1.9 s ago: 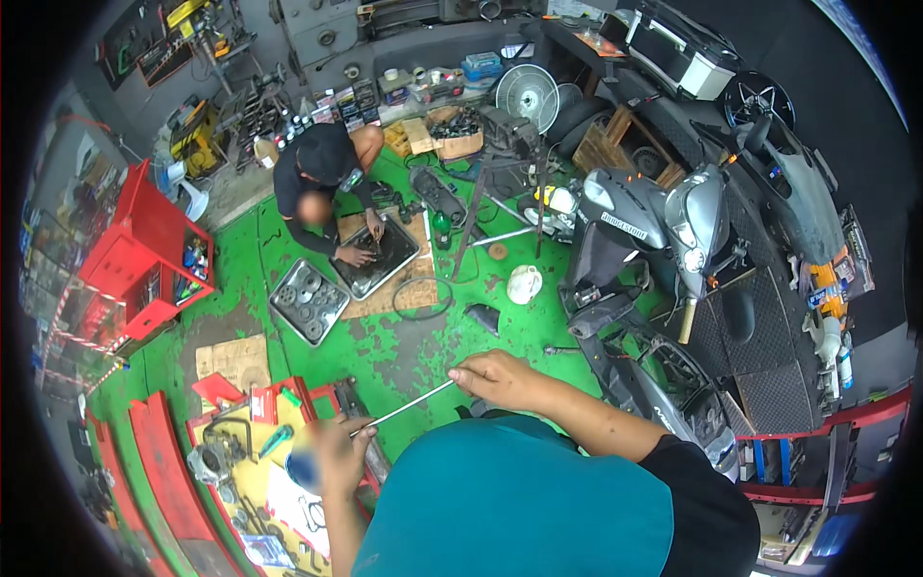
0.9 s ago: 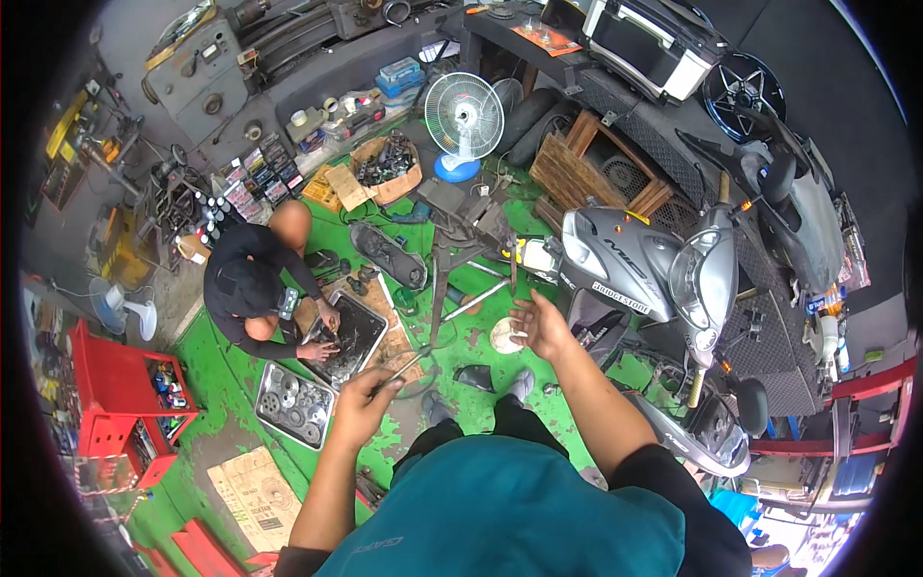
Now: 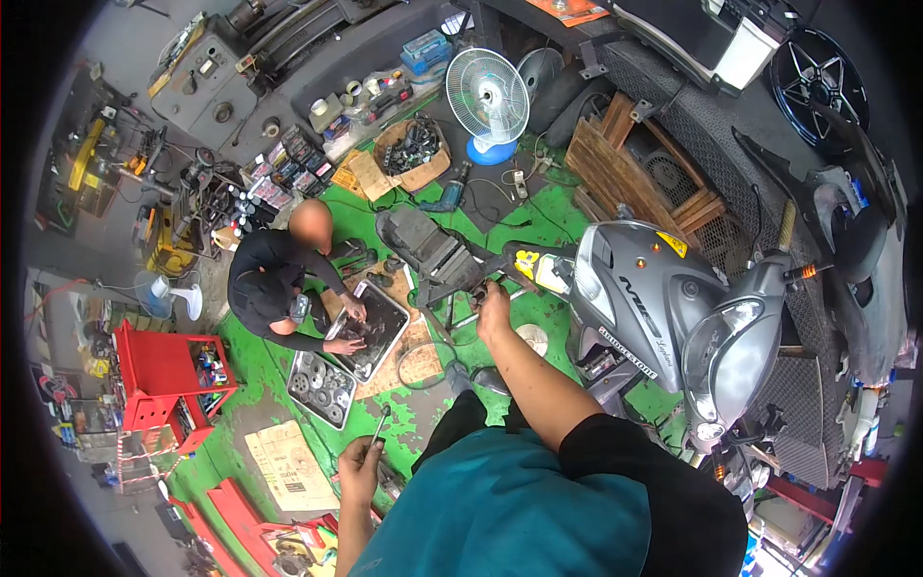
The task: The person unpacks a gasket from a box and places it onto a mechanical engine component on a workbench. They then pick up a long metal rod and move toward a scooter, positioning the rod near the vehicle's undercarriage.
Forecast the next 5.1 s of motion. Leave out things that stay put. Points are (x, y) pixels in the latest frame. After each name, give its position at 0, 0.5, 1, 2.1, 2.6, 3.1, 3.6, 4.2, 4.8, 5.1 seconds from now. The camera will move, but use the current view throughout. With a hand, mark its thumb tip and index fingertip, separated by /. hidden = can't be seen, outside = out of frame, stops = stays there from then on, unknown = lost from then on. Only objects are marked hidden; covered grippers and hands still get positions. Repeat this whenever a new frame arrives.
long metal rod: (376, 431) (347, 390) (339, 360) (370, 346) (395, 322) (420, 311) (436, 268) (448, 262) stops
bench vise handle bar: (485, 293) (518, 287) (537, 287) (544, 285) (540, 285) (531, 292) (529, 294) (526, 293) (492, 317) (497, 313)
left hand: (380, 444)/(381, 444) (346, 401)/(346, 402) (338, 371)/(338, 372) (365, 360)/(368, 358) (388, 336)/(391, 335) (406, 327)/(410, 321) (428, 281)/(428, 273) (442, 274)/(437, 267) stops
right hand: (490, 279)/(485, 277) (501, 277)/(508, 269) (569, 273)/(556, 259) (545, 291)/(521, 280) (533, 299)/(514, 289) (528, 300)/(508, 297) (531, 294)/(504, 294) (528, 285)/(516, 280) (478, 334)/(466, 328) (480, 335)/(466, 323)

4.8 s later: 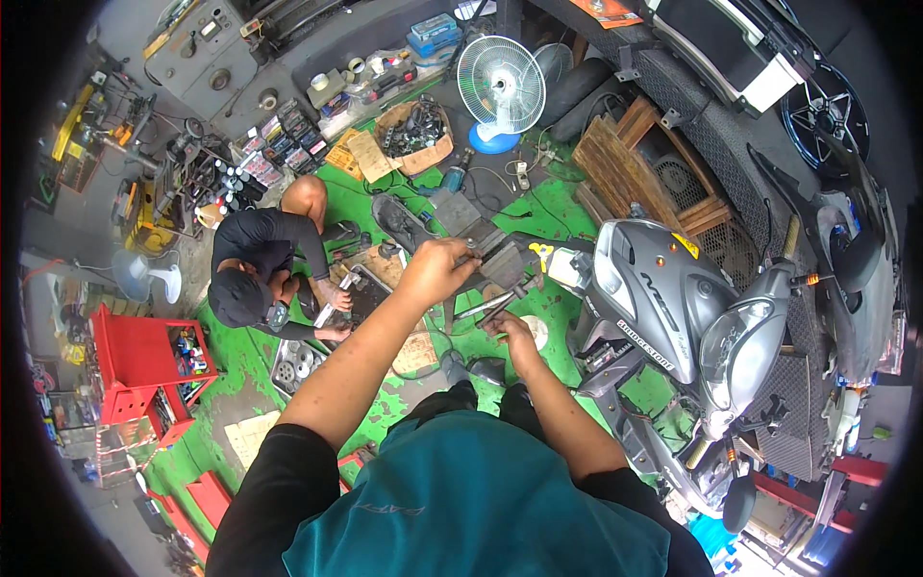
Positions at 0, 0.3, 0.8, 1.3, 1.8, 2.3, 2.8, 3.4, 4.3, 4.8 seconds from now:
bench vise handle bar: (500, 307) (508, 303) (522, 290) (525, 289) (521, 292) (518, 293) (514, 294) (528, 278) (527, 284) (520, 291)
left hand: (475, 264)/(474, 255) (476, 265)/(477, 253) (480, 260)/(476, 249) (480, 265)/(476, 247) (472, 268)/(473, 252) (468, 256)/(469, 240) (471, 262)/(475, 247) (473, 264)/(479, 249) (474, 265)/(481, 247) (467, 283)/(497, 232)
right hand: (501, 325)/(486, 318) (507, 326)/(490, 313) (538, 296)/(525, 275) (540, 286)/(530, 271) (534, 287)/(528, 273) (527, 291)/(522, 278) (513, 302)/(520, 282) (532, 295)/(531, 271) (524, 295)/(540, 258) (521, 295)/(526, 276)

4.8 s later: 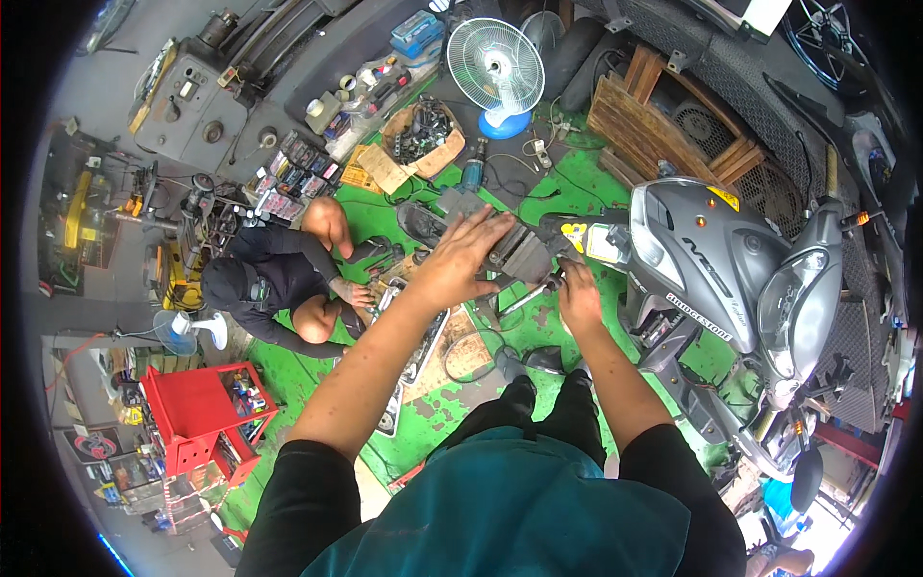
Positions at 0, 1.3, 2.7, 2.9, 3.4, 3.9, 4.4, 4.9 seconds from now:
bench vise handle bar: (557, 280) (552, 304) (555, 306) (556, 312) (552, 317) (545, 315) (552, 307) (543, 324)
left hand: (494, 287)/(513, 226) (503, 277)/(528, 224) (501, 278)/(529, 226) (505, 280)/(531, 225) (508, 280)/(533, 223) (508, 279)/(533, 223) (491, 285)/(530, 236) (488, 286)/(526, 248)
right hand: (559, 283)/(560, 262) (566, 296)/(534, 320) (585, 284)/(586, 286) (574, 268)/(570, 280) (560, 308)/(558, 315) (578, 296)/(536, 309) (569, 294)/(541, 315) (565, 301)/(541, 323)

